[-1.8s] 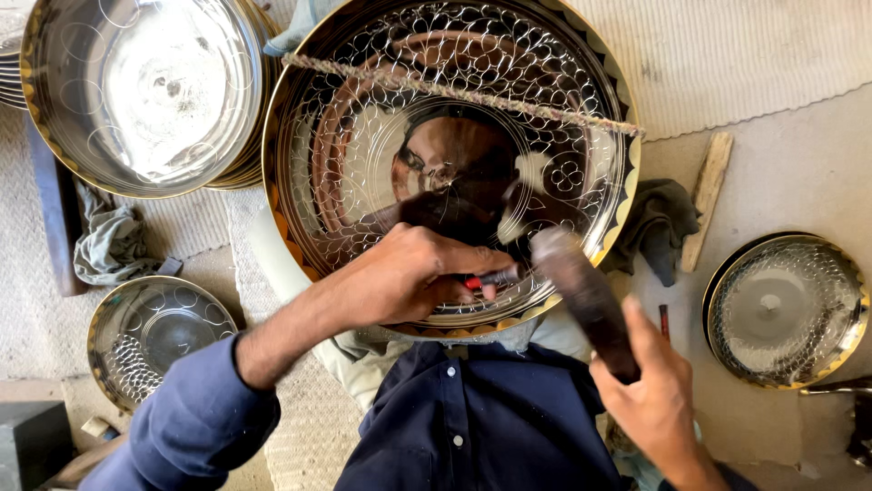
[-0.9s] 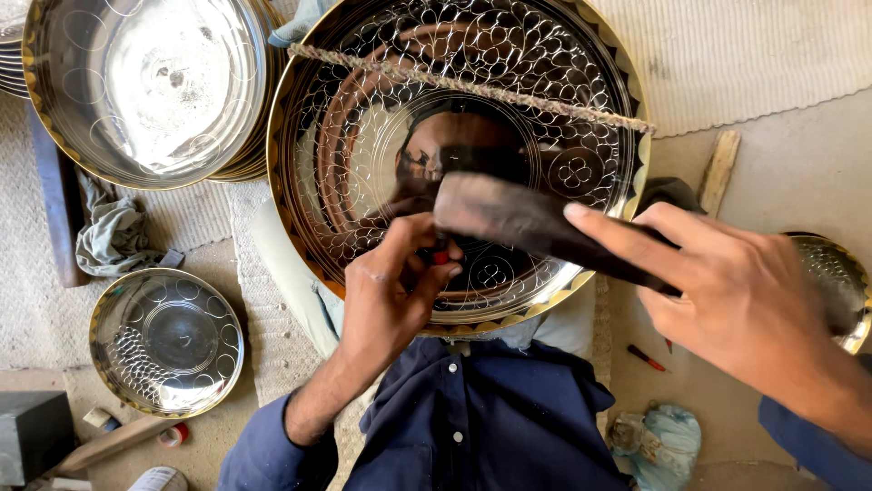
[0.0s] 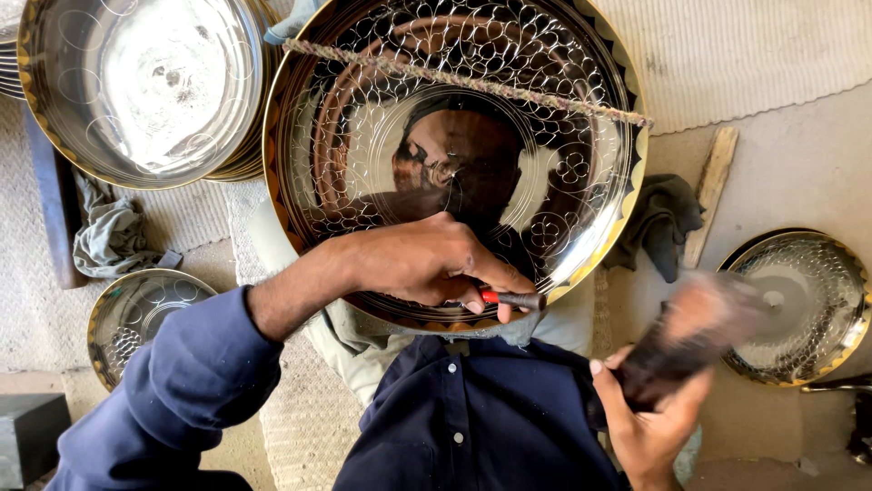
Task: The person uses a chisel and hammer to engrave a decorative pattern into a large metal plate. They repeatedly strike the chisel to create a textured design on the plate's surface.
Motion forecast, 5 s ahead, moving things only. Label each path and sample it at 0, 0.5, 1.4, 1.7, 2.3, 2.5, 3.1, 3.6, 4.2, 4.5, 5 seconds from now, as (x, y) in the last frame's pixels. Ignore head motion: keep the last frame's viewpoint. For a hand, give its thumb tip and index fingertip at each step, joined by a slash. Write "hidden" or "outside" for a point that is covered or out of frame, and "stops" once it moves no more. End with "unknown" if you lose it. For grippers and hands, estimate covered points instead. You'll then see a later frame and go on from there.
small chisel with red band: (507, 299) (514, 283) (488, 247) (502, 270) (460, 238) (448, 241) (429, 239) (505, 263) (508, 280) (492, 246) (429, 237)
dark wooden block mallet: (681, 341) (603, 337) (660, 273) (758, 292) (572, 218) (557, 213) (598, 162) (613, 261) (600, 306) (627, 245) (538, 206)
left hand: (480, 304)/(540, 295) (490, 291)/(548, 275) (476, 268)/(507, 231) (476, 284)/(518, 258) (453, 258)/(468, 214) (449, 259)/(453, 212) (449, 254)/(427, 222) (485, 274)/(524, 248) (475, 282)/(536, 271) (457, 262)/(499, 227) (438, 249)/(430, 204)
right hand: (602, 366)/(683, 331) (580, 372)/(633, 337) (639, 319)/(692, 281) (653, 314)/(744, 273) (636, 273)/(620, 194) (634, 270)/(594, 186) (646, 244)/(649, 165) (626, 308)/(662, 256) (614, 336)/(645, 307) (631, 293)/(654, 237) (628, 237)/(566, 168)

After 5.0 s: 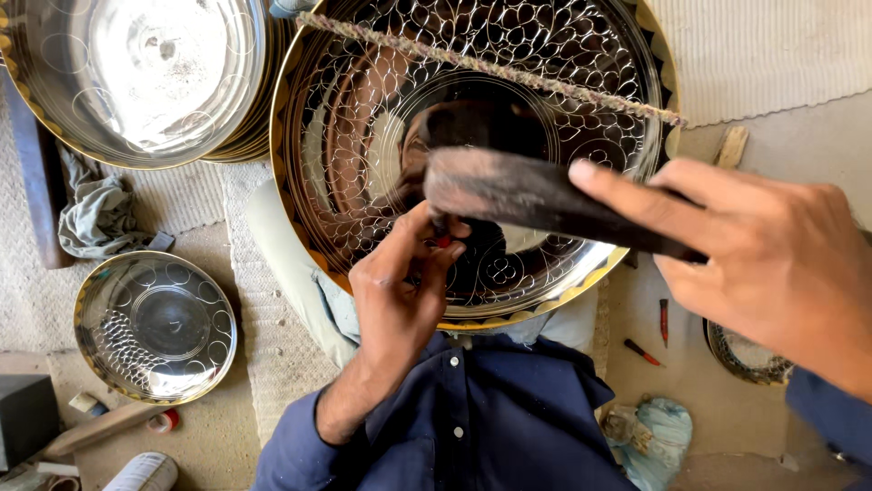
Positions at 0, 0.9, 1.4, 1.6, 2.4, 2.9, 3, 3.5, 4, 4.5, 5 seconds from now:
small chisel with red band: (441, 232) (500, 239) (517, 261) (520, 279) (491, 230) (515, 247) (516, 253) (502, 222) (449, 229) (442, 238) (492, 245)
dark wooden block mallet: (559, 202) (707, 243) (661, 294) (613, 312) (613, 240) (711, 250) (774, 297) (658, 292) (709, 278) (798, 135) (632, 191)
left hand: (450, 244)/(444, 197) (490, 252)/(526, 220) (483, 262)/(548, 249) (494, 274)/(560, 272) (471, 242)/(506, 207) (496, 262)/(543, 227) (492, 267)/(546, 234) (490, 236)/(522, 216) (468, 254)/(441, 204) (465, 257)/(433, 218) (489, 265)/(504, 213)
right hand: (650, 238)/(593, 164) (635, 332)/(685, 265) (629, 338)/(701, 305) (612, 345)/(671, 317) (648, 303)/(680, 232) (649, 309)/(768, 265) (667, 322)/(815, 288) (619, 332)/(686, 296) (618, 324)/(669, 294) (676, 258)/(761, 150) (677, 293)/(664, 190)

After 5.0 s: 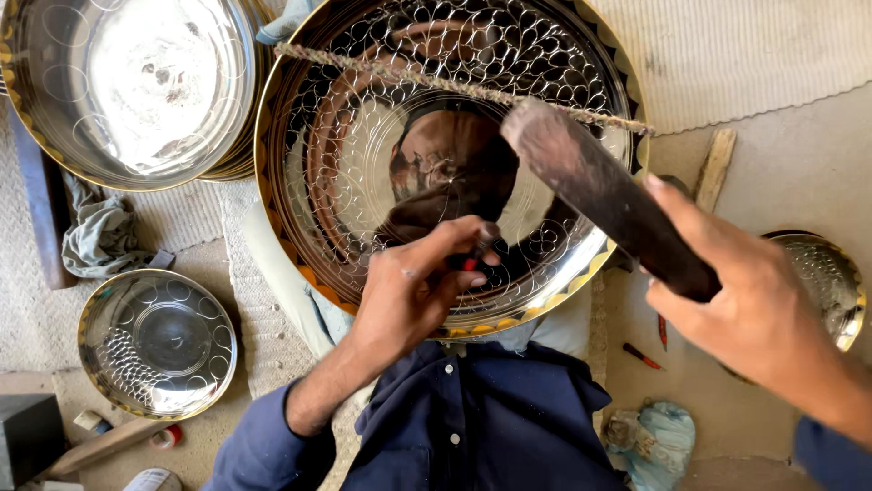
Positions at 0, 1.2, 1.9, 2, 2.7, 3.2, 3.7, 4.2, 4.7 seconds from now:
small chisel with red band: (476, 254) (520, 309) (513, 275) (505, 274) (432, 240) (482, 242) (509, 266) (525, 276) (523, 300)
dark wooden block mallet: (609, 198) (713, 361) (724, 298) (592, 292) (549, 187) (686, 179) (603, 265) (618, 312) (605, 329)
left hand: (474, 273)/(485, 223) (497, 321)/(562, 304) (481, 293)/(528, 255) (468, 288)/(521, 252) (457, 255)/(427, 222) (478, 262)/(490, 221) (480, 275)/(526, 247) (501, 291)/(551, 264) (497, 304)/(556, 301)
right hand: (657, 295)/(638, 196) (623, 376)/(710, 352) (635, 340)/(678, 304) (622, 344)/(651, 287) (647, 256)/(596, 186) (682, 271)/(734, 162) (648, 316)/(674, 242) (598, 364)/(647, 308) (611, 358)/(645, 334)

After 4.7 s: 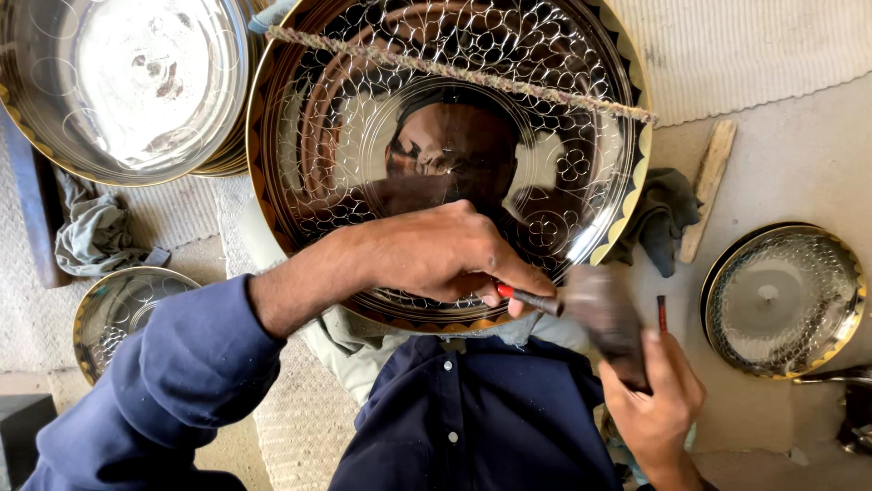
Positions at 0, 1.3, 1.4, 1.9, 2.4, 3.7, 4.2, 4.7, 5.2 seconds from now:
small chisel with red band: (523, 296) (431, 227) (440, 227) (505, 246) (524, 258) (478, 226) (469, 237) (462, 231) (451, 231)
dark wooden block mallet: (606, 325) (731, 124) (563, 163) (629, 253) (639, 283) (603, 202) (581, 225) (575, 214) (578, 207)
left hand: (496, 299)/(557, 297) (453, 240)/(425, 210) (456, 239)/(436, 205) (467, 260)/(520, 223) (485, 266)/(538, 246) (453, 244)/(486, 199) (461, 247)/(487, 208) (464, 242)/(474, 206) (460, 236)/(475, 213)
right hand: (611, 354)/(647, 330) (661, 222)/(747, 102) (647, 241)/(606, 156) (643, 306)/(666, 240) (621, 329)/(676, 278) (646, 269)/(625, 193) (655, 266)/(660, 186) (649, 259)/(641, 173) (657, 268)/(635, 185)

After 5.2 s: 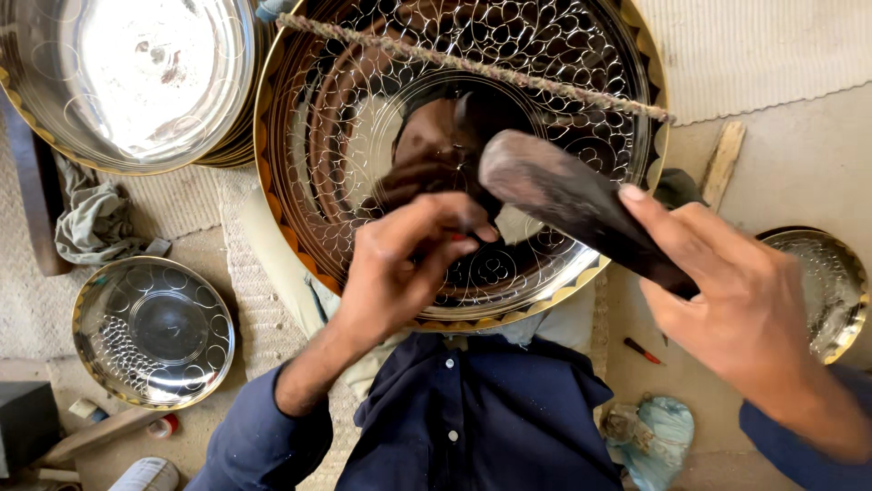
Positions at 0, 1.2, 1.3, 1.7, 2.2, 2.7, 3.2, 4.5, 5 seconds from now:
small chisel with red band: (458, 230) (544, 218) (547, 221) (552, 233) (550, 268) (535, 225) (492, 203) (535, 233) (543, 269)
dark wooden block mallet: (586, 209) (789, 329) (655, 244) (655, 253) (681, 321) (685, 247) (622, 185) (677, 238) (621, 283)
left hand: (467, 236)/(483, 213) (514, 236)/(568, 193) (515, 234)/(573, 196) (523, 247)/(587, 215) (518, 271)/(594, 266) (506, 237)/(559, 201) (478, 221)/(500, 172) (509, 250)/(559, 208) (517, 272)/(584, 255)
right hand: (665, 272)/(646, 188) (682, 323)/(802, 309) (668, 313)/(702, 277) (649, 315)/(684, 274) (620, 324)/(713, 310) (656, 303)/(734, 272) (686, 262)/(691, 165) (667, 296)/(722, 241) (612, 326)/(660, 297)

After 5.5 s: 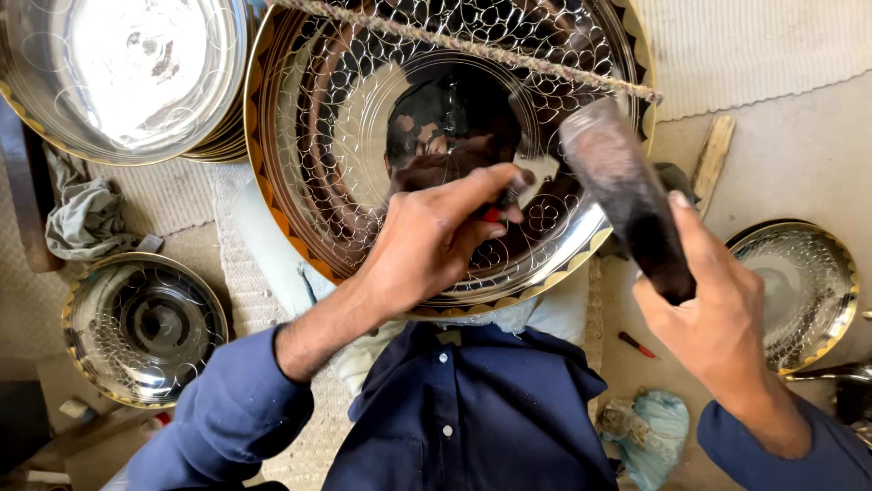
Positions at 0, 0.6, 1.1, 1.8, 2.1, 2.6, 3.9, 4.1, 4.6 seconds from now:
small chisel with red band: (503, 200) (513, 225) (532, 271) (493, 217) (490, 220) (438, 212) (518, 242) (515, 241) (460, 205)
dark wooden block mallet: (627, 200) (603, 225) (675, 298) (727, 228) (607, 199) (533, 148) (774, 345) (637, 253) (630, 161)
left hand: (491, 222)/(518, 173) (483, 238)/(532, 195) (508, 279)/(574, 257) (476, 235)/(504, 188) (476, 238)/(504, 200) (453, 226)/(437, 187) (500, 263)/(549, 218) (487, 260)/(534, 219) (471, 234)/(455, 182)
right hand: (653, 271)/(689, 195) (657, 285)/(659, 218) (619, 330)/(676, 289) (670, 281)/(773, 238) (661, 259)/(682, 184) (667, 223)/(583, 127) (690, 332)/(817, 300) (649, 319)/(691, 253) (629, 253)/(680, 149)

